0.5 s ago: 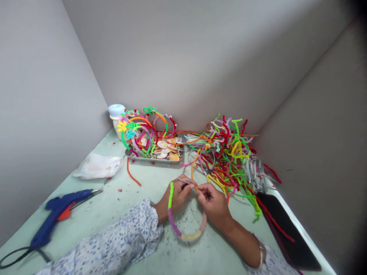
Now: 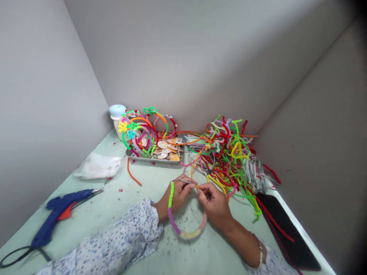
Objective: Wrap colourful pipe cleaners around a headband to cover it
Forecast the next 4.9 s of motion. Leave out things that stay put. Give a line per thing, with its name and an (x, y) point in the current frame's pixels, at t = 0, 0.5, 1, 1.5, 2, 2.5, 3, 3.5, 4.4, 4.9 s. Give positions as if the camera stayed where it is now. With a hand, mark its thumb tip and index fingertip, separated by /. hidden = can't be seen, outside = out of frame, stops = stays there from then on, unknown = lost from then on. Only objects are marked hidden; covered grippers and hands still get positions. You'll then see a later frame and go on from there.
multicoloured wrapped headband: (187, 236) (186, 234) (185, 233) (185, 232) (187, 231) (207, 206) (223, 191) (218, 207) (209, 216) (201, 212)
light orange pipe cleaner: (192, 169) (193, 169) (191, 171) (189, 175) (193, 189) (188, 184) (187, 196) (177, 218) (192, 201) (185, 184)
left hand: (194, 184)/(198, 185) (194, 183)/(198, 187) (193, 184)/(196, 190) (195, 184)/(193, 193) (191, 186)/(196, 186) (182, 176)/(184, 172) (193, 180)/(199, 184) (196, 191)/(197, 189) (197, 189)/(195, 190) (198, 186)/(195, 189)
right hand: (200, 191)/(199, 190) (201, 191)/(200, 190) (200, 191)/(197, 188) (200, 190)/(197, 189) (201, 189)/(199, 186) (207, 181)/(205, 179) (209, 180)/(207, 178) unknown

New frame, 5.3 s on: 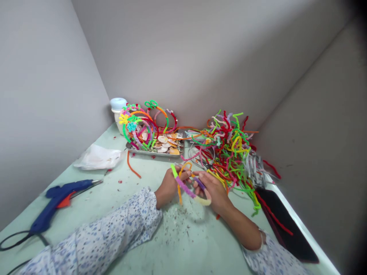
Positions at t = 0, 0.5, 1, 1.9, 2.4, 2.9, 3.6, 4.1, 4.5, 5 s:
multicoloured wrapped headband: (200, 200) (212, 157) (205, 157) (217, 150) (219, 152) (220, 152) (224, 152) (210, 154) (204, 157) (203, 157)
light orange pipe cleaner: (181, 172) (189, 159) (183, 157) (195, 152) (194, 154) (195, 154) (197, 154) (188, 158) (182, 158) (181, 159)
left hand: (194, 174)/(193, 177) (192, 172)/(190, 177) (190, 174)/(189, 179) (203, 196)/(197, 203) unknown
right hand: (199, 177)/(194, 175) (201, 173)/(197, 174) (199, 178)/(196, 179) (205, 171)/(202, 173) (203, 173)/(201, 175) (205, 172)/(202, 174) (208, 172)/(203, 173) (201, 176)/(198, 178) (199, 181)/(195, 182) (199, 181)/(195, 182)

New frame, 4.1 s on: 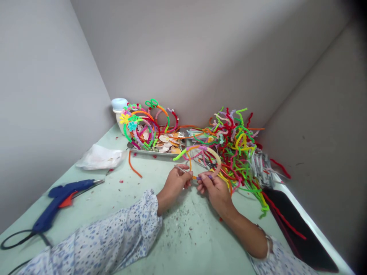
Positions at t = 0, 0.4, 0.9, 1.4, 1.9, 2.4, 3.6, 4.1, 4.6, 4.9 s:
multicoloured wrapped headband: (213, 152) (207, 155) (206, 155) (214, 149) (218, 148) (216, 147) (217, 152) (211, 158) (205, 163) (201, 166)
light orange pipe cleaner: (190, 156) (184, 157) (182, 158) (187, 154) (191, 154) (188, 155) (170, 174) stops
left hand: (193, 171)/(189, 168) (191, 175)/(189, 167) (191, 174)/(189, 168) (193, 172)/(190, 166) (194, 173)/(191, 170) (199, 177)/(197, 172) (197, 176)/(198, 177) (197, 176)/(196, 180) (198, 175)/(195, 181) (198, 175)/(194, 183)

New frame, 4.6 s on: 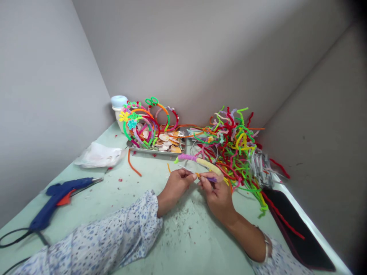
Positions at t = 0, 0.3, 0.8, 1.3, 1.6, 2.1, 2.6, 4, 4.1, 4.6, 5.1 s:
multicoloured wrapped headband: (205, 163) (201, 166) (198, 169) (191, 183) (192, 191) (191, 200) (192, 203) (233, 218) (232, 218) (210, 203) (204, 179)
light orange pipe cleaner: (170, 173) (170, 172) (171, 173) (172, 170) (172, 170) (172, 170) (171, 170) (173, 172) (172, 172) (180, 166) (198, 153)
left hand: (199, 174)/(195, 180) (198, 175)/(194, 182) (198, 176)/(197, 183) (199, 176)/(197, 184) (199, 176)/(194, 185) (199, 177)/(194, 186) (200, 175)/(197, 182) (200, 177)/(200, 175) (199, 176)/(199, 173) (190, 167)/(187, 164) (192, 168)/(191, 173)
right hand: (204, 180)/(200, 176) (203, 180)/(200, 175) (204, 180)/(200, 176) (206, 182)/(200, 178) (204, 180)/(202, 172) (204, 181)/(198, 176) (205, 180)/(199, 174) (206, 174)/(200, 173) (204, 175)/(200, 173) (217, 167)/(210, 170) (227, 162)/(225, 163)

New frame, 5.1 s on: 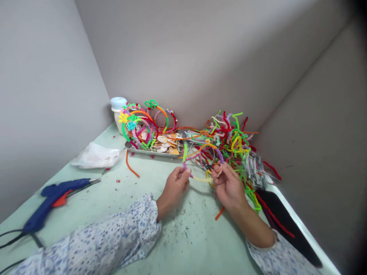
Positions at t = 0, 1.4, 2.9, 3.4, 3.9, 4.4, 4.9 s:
multicoloured wrapped headband: (200, 180) (205, 202) (196, 225) (195, 224) (195, 223) (215, 209) (228, 196)
light orange pipe cleaner: (195, 155) (181, 159) (162, 182) (163, 183) (188, 188) (181, 182) (187, 184)
left hand: (189, 170)/(189, 174) (183, 162)/(182, 155) (193, 175)/(192, 182) (194, 176)/(192, 185) (194, 177)/(193, 184) (191, 171)/(193, 171) (196, 179)/(197, 177)
right hand: (222, 164)/(220, 164) (211, 168)/(206, 169) (199, 179)/(195, 177) (199, 179)/(194, 178) (199, 180)/(194, 177) (205, 174)/(202, 173) (199, 179)/(198, 180)

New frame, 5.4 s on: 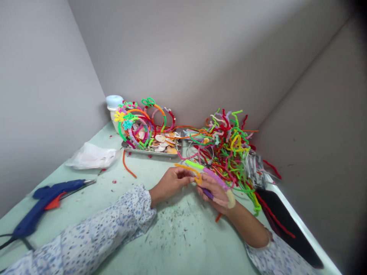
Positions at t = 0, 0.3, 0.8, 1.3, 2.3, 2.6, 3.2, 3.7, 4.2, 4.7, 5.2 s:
multicoloured wrapped headband: (228, 192) (226, 195) (214, 203) (205, 210) (199, 213) (202, 213) (198, 209) (196, 210) (206, 201) (206, 206) (206, 209)
light orange pipe cleaner: (190, 170) (188, 171) (181, 184) (180, 184) (188, 176) (190, 171) (190, 167) (200, 158) (200, 156) (198, 157) (196, 159)
left hand: (194, 180)/(195, 179) (194, 179)/(194, 179) (195, 180)/(192, 181) (195, 179)/(190, 181) (192, 180)/(188, 182) (193, 180)/(189, 182) (188, 177)/(186, 179) (188, 179)/(186, 178) (186, 179)/(191, 177) stops

